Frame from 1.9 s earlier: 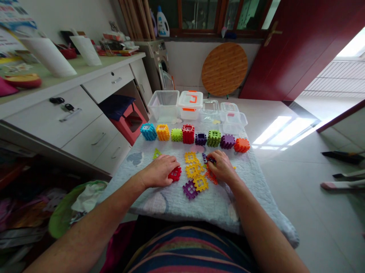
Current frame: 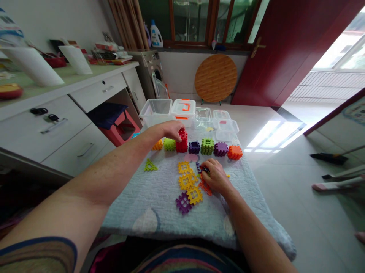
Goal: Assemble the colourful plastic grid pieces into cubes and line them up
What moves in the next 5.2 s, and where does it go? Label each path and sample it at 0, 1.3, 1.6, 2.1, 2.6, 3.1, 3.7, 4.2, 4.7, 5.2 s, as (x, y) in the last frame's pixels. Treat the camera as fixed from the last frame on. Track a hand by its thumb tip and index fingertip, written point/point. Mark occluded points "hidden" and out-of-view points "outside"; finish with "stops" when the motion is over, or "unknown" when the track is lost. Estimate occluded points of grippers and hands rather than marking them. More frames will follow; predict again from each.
yellow square grid piece: (184, 167) (184, 165) (183, 165) (172, 171) (170, 177) stops
yellow square grid piece: (186, 181) (186, 181) (186, 181) (186, 181) (186, 177) (171, 169) (173, 173) (170, 173) stops
yellow square grid piece: (194, 195) (194, 195) (194, 195) (194, 195) (194, 195) (194, 195) (194, 195) (194, 195) (182, 186) (159, 190)
left hand: (178, 140)/(182, 137) (181, 172)/(185, 168) (181, 168)/(184, 160) (162, 172)/(172, 169) (181, 182)/(186, 179) (168, 166)/(175, 161) (170, 180)/(178, 168) (187, 196)/(190, 178) (183, 187)/(186, 184) (159, 198)/(163, 182)

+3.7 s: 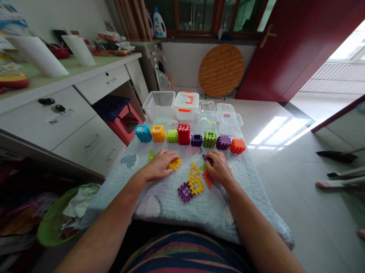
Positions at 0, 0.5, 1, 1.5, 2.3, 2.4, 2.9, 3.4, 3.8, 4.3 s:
yellow square grid piece: (196, 185) (196, 185) (184, 176) (161, 180) (173, 162) (173, 162) (173, 161) stops
left hand: (172, 170)/(180, 159) (188, 186)/(192, 169) (184, 177)/(188, 175) (161, 187)/(165, 172) (174, 169)/(174, 159) (174, 169)/(175, 159) (171, 168)/(176, 157) (171, 168)/(175, 159) (174, 167)/(177, 155) (173, 167)/(176, 159)

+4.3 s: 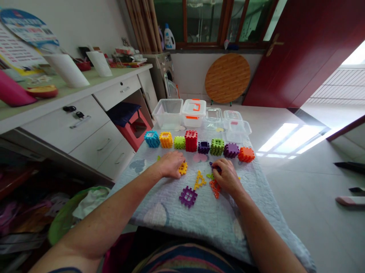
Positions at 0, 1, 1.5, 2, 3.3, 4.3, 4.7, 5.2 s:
yellow square grid piece: (182, 169) (166, 134) hidden hidden hidden hidden hidden hidden
yellow square grid piece: (182, 168) (166, 132) hidden hidden hidden hidden hidden hidden
yellow square grid piece: (182, 166) (166, 131) stops
purple square grid piece: (188, 196) (188, 196) (188, 196) (188, 196) (195, 171) (232, 146) stops
dark purple triangle pieces: (214, 166) (214, 166) (214, 166) (214, 166) (214, 166) (214, 166) (216, 167) (205, 166)
left hand: (180, 174)/(183, 166) (161, 137)/(167, 132) (171, 144)/(177, 131) (190, 209)/(195, 184) (190, 162)/(192, 157) (182, 162)/(182, 159) (184, 164)/(184, 161) (183, 165)/(185, 162)
right hand: (215, 169)/(211, 168) (216, 170)/(212, 168) (217, 169)/(212, 168) (228, 165)/(222, 161) (198, 178)/(196, 164) (235, 153)/(235, 141) (216, 175)/(216, 167) (208, 171)/(207, 168)

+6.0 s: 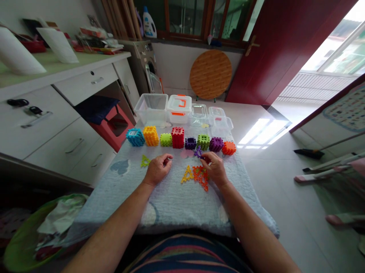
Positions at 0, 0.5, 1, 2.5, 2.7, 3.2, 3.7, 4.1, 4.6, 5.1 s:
dark purple triangle pieces: (198, 152) (190, 140) stops
orange triangle piece: (204, 180) (204, 180) (204, 180) (202, 180) (203, 181) (211, 158) (207, 165) (198, 167) (201, 165) (203, 164)
orange triangle piece: (197, 172) (197, 172) (197, 172) (197, 172) (197, 172) (197, 172) (197, 172) (197, 172) (195, 180) (196, 165)
left hand: (170, 162)/(172, 159) (170, 161)/(172, 160) (170, 162)/(173, 161) (170, 163)/(172, 161) (170, 163)/(172, 161) (170, 163)/(172, 161) (170, 163)/(172, 161) (183, 174)/(184, 167) (192, 179)/(196, 176) (194, 167)/(197, 157)
right hand: (202, 159)/(200, 158) (194, 147)/(190, 147) (193, 145)/(191, 146) (206, 177)/(202, 173) (206, 178)/(204, 175) (211, 160)/(211, 160) (217, 167)/(213, 164) (208, 173)/(206, 172) (207, 167)/(205, 165) (208, 165)/(205, 163)

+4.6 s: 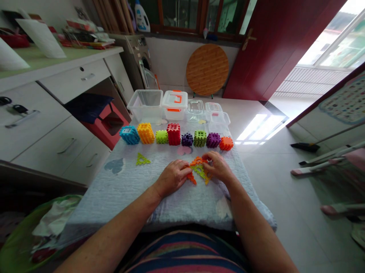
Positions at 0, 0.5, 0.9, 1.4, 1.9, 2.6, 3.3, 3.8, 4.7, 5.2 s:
orange triangle piece: (198, 162) (199, 160) (193, 159) (202, 157) (201, 159) (225, 139) stops
orange triangle piece: (191, 177) (191, 161) (193, 161) (201, 159) (201, 160) (225, 141) (227, 142) hidden hidden hidden
yellow triangle piece: (182, 172) (182, 172) (182, 172) (182, 172) (182, 172) (182, 172) (182, 172) (182, 172) (176, 166) (180, 159)
yellow triangle piece: (207, 179) (207, 179) (207, 179) (207, 179) (207, 179) (207, 179) (207, 179) (208, 178) (193, 156) (195, 154)
left hand: (189, 176)/(193, 173) (191, 164)/(193, 153) (180, 160)/(183, 152) (175, 159)/(177, 157) (175, 160)/(178, 158) (179, 163)/(181, 160) (179, 163)/(181, 161) (179, 163)/(181, 161) (182, 170)/(184, 162) (176, 159)/(179, 155)
right hand: (204, 163)/(202, 161) (205, 161)/(202, 159) (197, 162)/(196, 159) (207, 158)/(208, 157) (208, 163)/(209, 162) (226, 146)/(227, 146) (231, 143)/(233, 143) (206, 170)/(207, 167) (194, 162)/(190, 155) (197, 158)/(194, 150)

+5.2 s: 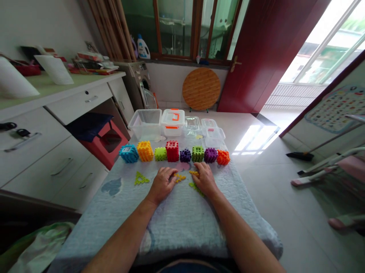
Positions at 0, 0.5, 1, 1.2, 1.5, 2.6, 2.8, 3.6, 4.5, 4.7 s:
yellow triangle piece: (180, 178) (178, 180) (177, 177) (176, 177) (177, 178) (179, 176) (173, 167) (144, 142) stops
yellow triangle piece: (194, 173) (194, 172) (194, 173) (187, 173) (181, 176) (179, 174) (173, 166) (144, 140) stops
left hand: (175, 177)/(178, 173) (179, 185)/(182, 176) (176, 180)/(178, 171) (174, 182)/(178, 172) (177, 181)/(180, 171) (172, 179)/(172, 180) (164, 172)/(165, 173) (139, 148)/(138, 149) (146, 182)/(146, 176) (146, 179)/(148, 174)
right hand: (195, 174)/(192, 166) (198, 172)/(195, 165) (197, 175)/(195, 169) (192, 176)/(189, 170) (184, 179)/(181, 173) (184, 178)/(184, 178) (188, 175)/(187, 172) (190, 175)/(188, 176) (203, 176)/(203, 177) (198, 188)/(202, 184)

